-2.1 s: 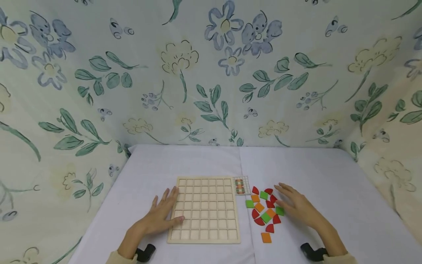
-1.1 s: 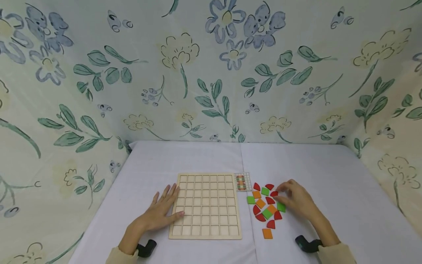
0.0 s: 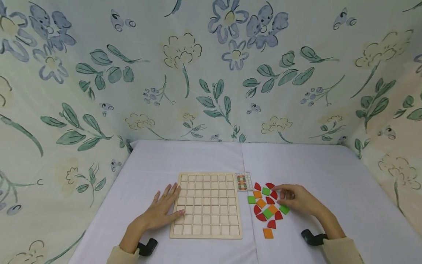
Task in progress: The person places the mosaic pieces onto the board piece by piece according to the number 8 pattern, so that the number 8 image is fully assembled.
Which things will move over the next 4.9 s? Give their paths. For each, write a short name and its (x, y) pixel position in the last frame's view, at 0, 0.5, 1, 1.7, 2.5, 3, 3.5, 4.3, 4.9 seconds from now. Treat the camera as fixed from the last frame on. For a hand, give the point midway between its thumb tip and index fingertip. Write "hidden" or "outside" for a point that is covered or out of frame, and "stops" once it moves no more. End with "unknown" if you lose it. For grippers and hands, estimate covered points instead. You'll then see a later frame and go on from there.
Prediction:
red quarter-circle mosaic piece: (274, 194) (273, 193) (269, 187) (232, 178) (214, 177) stops
right hand: (278, 198) (278, 195) (273, 190) (236, 180) (217, 178) (217, 178) (217, 178) (238, 169) (273, 182)

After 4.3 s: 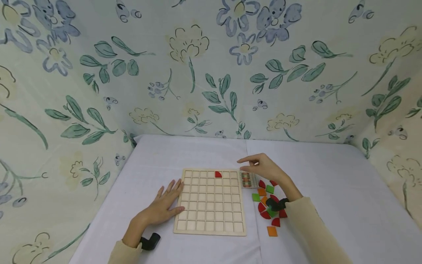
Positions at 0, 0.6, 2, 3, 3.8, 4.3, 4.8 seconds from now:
right hand: (243, 167) (278, 181) (278, 207) (280, 204) stops

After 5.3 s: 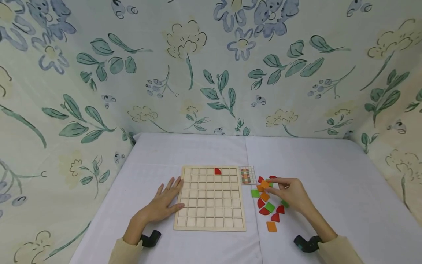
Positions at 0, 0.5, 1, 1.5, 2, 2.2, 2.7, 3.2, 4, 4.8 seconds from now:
orange square mosaic piece: (265, 185) (237, 174) (217, 171) (210, 171) stops
right hand: (270, 187) (241, 176) (221, 172) (214, 172) (214, 173) (213, 172) (222, 167) (262, 170) (280, 179) (284, 181)

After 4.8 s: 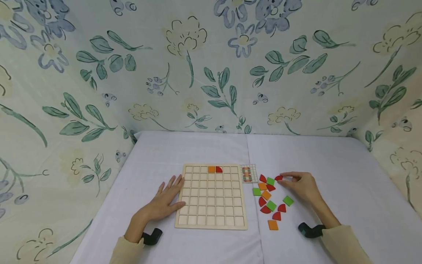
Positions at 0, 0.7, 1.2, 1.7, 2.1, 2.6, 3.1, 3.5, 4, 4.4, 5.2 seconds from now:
red quarter-circle mosaic piece: (279, 177) (268, 173) (231, 168) (204, 168) stops
right hand: (286, 179) (274, 174) (234, 169) (207, 169) (206, 169) (206, 170) (206, 170) (210, 166) (247, 165) (275, 179) (293, 203)

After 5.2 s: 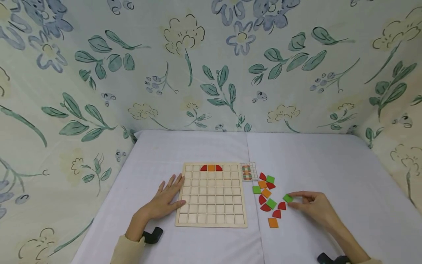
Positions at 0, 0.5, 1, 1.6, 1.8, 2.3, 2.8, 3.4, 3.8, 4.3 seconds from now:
green square mosaic piece: (288, 198) (288, 197) (286, 193) (259, 184) (249, 180) (229, 175) (220, 175) stops
right hand: (293, 201) (294, 200) (290, 195) (264, 185) (254, 182) (233, 178) (223, 176) (224, 176) (245, 169) (270, 186)

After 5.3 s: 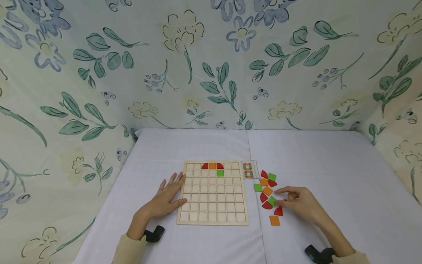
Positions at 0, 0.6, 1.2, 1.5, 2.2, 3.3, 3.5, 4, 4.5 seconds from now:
red quarter-circle mosaic piece: hidden (285, 199) (284, 199) (284, 199) (286, 196) (255, 179) (240, 175) (221, 178) (221, 180)
right hand: (278, 199) (290, 199) (290, 201) (286, 200) (289, 197) (259, 182) (243, 178) (224, 180) (224, 182)

